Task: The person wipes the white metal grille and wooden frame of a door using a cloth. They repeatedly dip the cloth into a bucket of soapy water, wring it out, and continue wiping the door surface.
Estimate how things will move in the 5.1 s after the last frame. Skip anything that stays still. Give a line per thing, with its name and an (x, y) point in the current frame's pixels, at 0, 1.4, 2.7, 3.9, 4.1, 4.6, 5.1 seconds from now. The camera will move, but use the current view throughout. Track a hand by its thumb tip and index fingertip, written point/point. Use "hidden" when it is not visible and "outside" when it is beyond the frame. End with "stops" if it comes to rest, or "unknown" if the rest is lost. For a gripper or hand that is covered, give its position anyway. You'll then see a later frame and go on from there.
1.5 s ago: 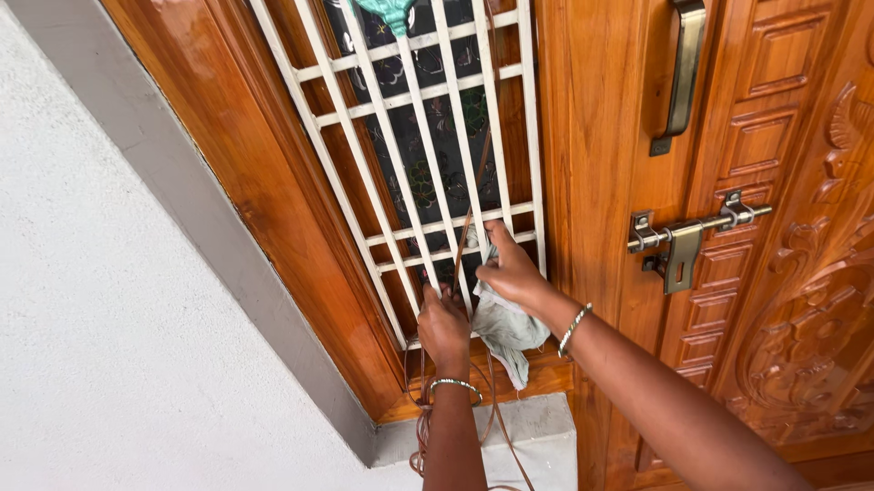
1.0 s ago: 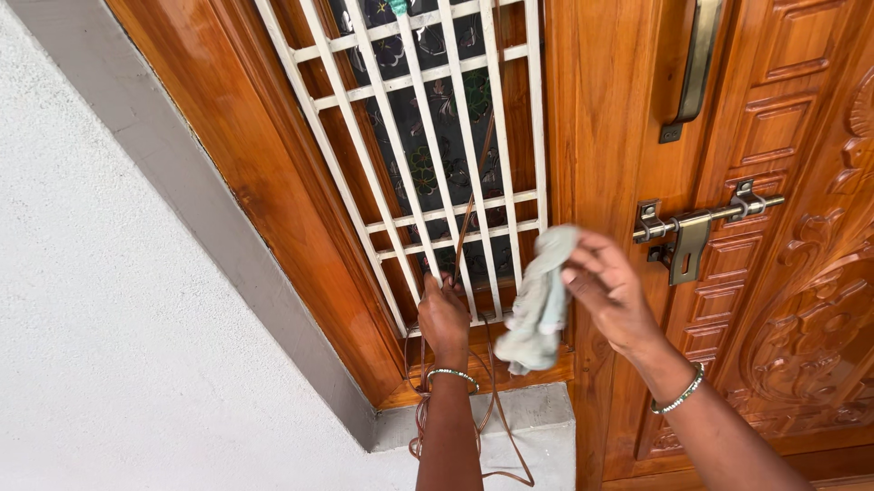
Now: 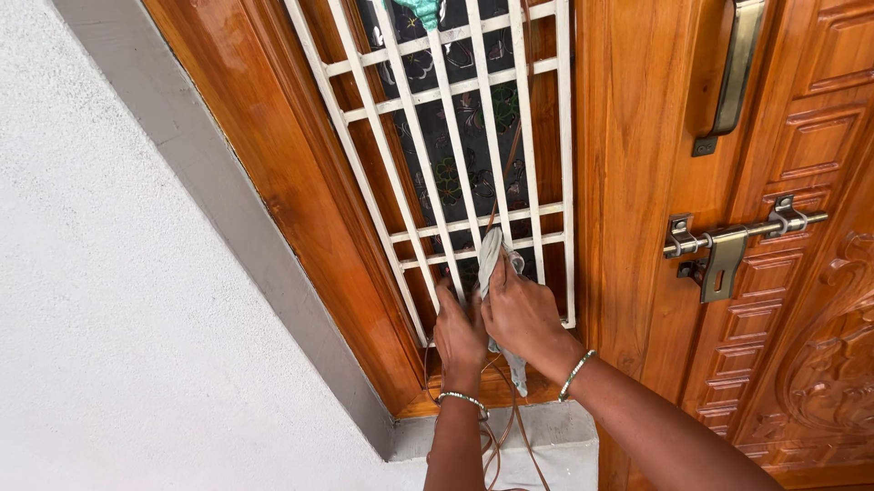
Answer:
pale green cloth: (497, 280) (504, 324) (486, 337) (483, 341) (493, 351) (481, 366) (464, 351)
left hand: (476, 292)/(447, 277) (470, 297)/(469, 293) (455, 315)/(452, 294) (453, 325)/(451, 301) (461, 319)/(455, 302) (450, 314)/(460, 315) (436, 332)/(429, 311)
right hand: (487, 297)/(506, 246) (509, 352)/(514, 289) (463, 283)/(462, 235) (456, 286)/(463, 239) (469, 298)/(468, 245) (443, 297)/(441, 241) (423, 294)/(424, 257)

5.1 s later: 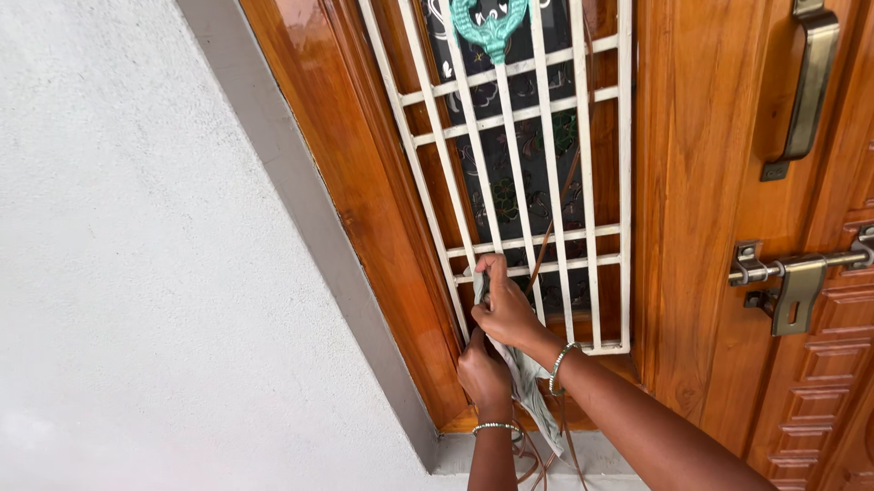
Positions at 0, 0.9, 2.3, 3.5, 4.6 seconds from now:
pale green cloth: (522, 366) (548, 406) (513, 348) (515, 331) outside
left hand: (488, 346)/(481, 324) (517, 372)/(535, 378) (515, 297)/(485, 275) (518, 296)/(485, 279) outside
right hand: (481, 306)/(484, 270) (519, 341)/(520, 313) (557, 259)/(559, 251) (571, 255)/(573, 251) outside

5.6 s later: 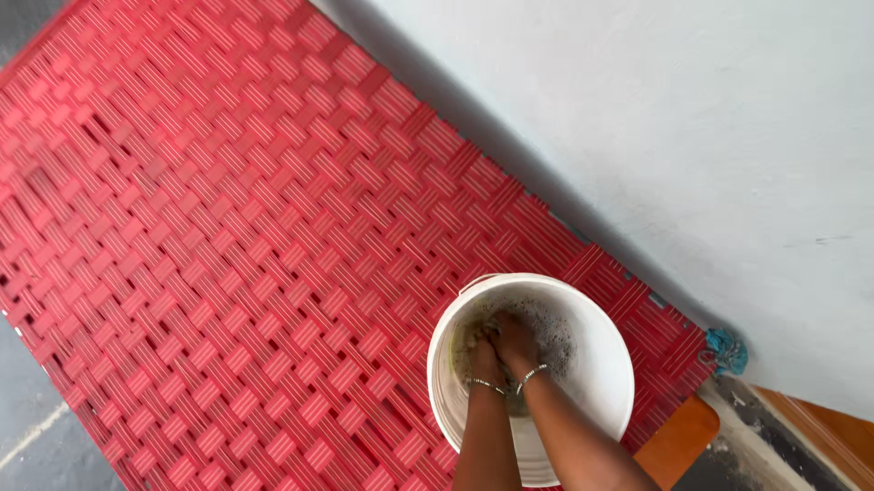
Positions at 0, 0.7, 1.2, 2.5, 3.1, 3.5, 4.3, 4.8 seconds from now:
pale green cloth: hidden (505, 326) (504, 348) (505, 354) (508, 377) (528, 410) (521, 397) (504, 363)
left hand: (479, 321)/(483, 326) (499, 321)/(506, 322) (489, 341)/(511, 349) (459, 325)/(474, 329) (499, 347)/(520, 351) (497, 394)/(550, 398) (563, 422)/(556, 419) (523, 376)/(504, 367)
right hand: (487, 328)/(492, 317) (495, 308)/(507, 332) (498, 312)/(510, 340) (508, 334)/(507, 331) (519, 387)/(521, 331) (516, 380)/(489, 349) (488, 354)/(505, 373) (525, 301)/(509, 331)

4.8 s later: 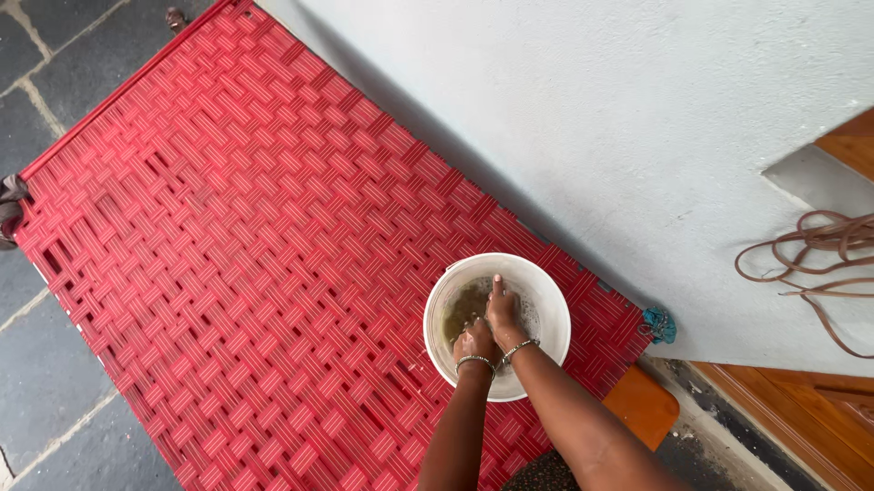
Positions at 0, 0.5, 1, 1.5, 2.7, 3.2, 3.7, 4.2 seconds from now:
pale green cloth: (483, 325) (505, 346) (765, 427) outside outside outside outside outside
left hand: (498, 334)/(483, 329) (506, 374)/(483, 346) (678, 389)/(677, 365) outside outside outside outside outside
right hand: (498, 273)/(487, 299) (503, 340)/(511, 321) (851, 486)/outside outside outside outside unknown

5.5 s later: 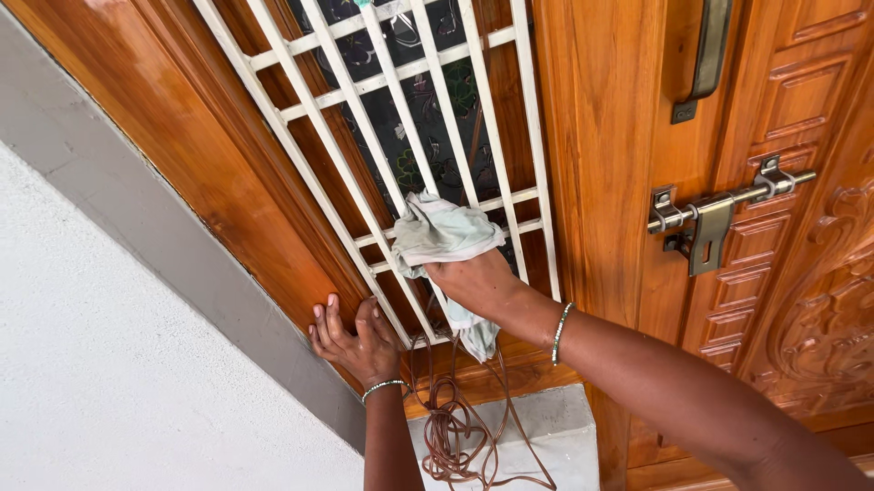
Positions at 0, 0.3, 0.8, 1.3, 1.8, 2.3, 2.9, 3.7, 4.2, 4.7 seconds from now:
pale green cloth: (444, 240) (440, 233) (507, 216) (568, 191) (562, 214) (536, 239) (514, 252) (489, 249) (506, 266) (538, 299)
right hand: (440, 262)/(419, 240) (435, 250)/(410, 224) (479, 222)/(479, 213) (535, 189)/(534, 169) (546, 198)/(531, 197) (533, 257)/(523, 253) (548, 262)/(547, 239) (486, 253)/(485, 232) (518, 270)/(507, 259) (573, 300)/(539, 285)

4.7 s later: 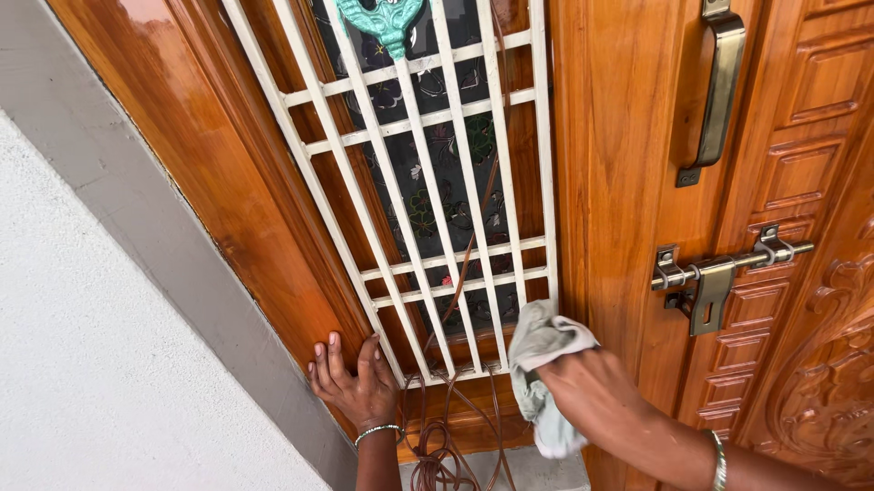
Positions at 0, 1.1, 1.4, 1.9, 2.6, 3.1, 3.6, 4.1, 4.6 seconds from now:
pale green cloth: (544, 357) (495, 329) (475, 340) (488, 324) (476, 361) (446, 367) (448, 330) (437, 399) (424, 382)
left hand: (372, 345)/(374, 338) (373, 351)/(376, 340) (379, 351)/(378, 340) (386, 357)/(387, 343) stops
right hand: (578, 361)/(545, 343) (497, 343)/(485, 323) (460, 321)/(462, 305) (501, 354)/(514, 325) (491, 387)/(487, 375) (409, 316)/(430, 306) (456, 346)/(458, 339) (435, 412)/(436, 401) (371, 326)/(406, 284)

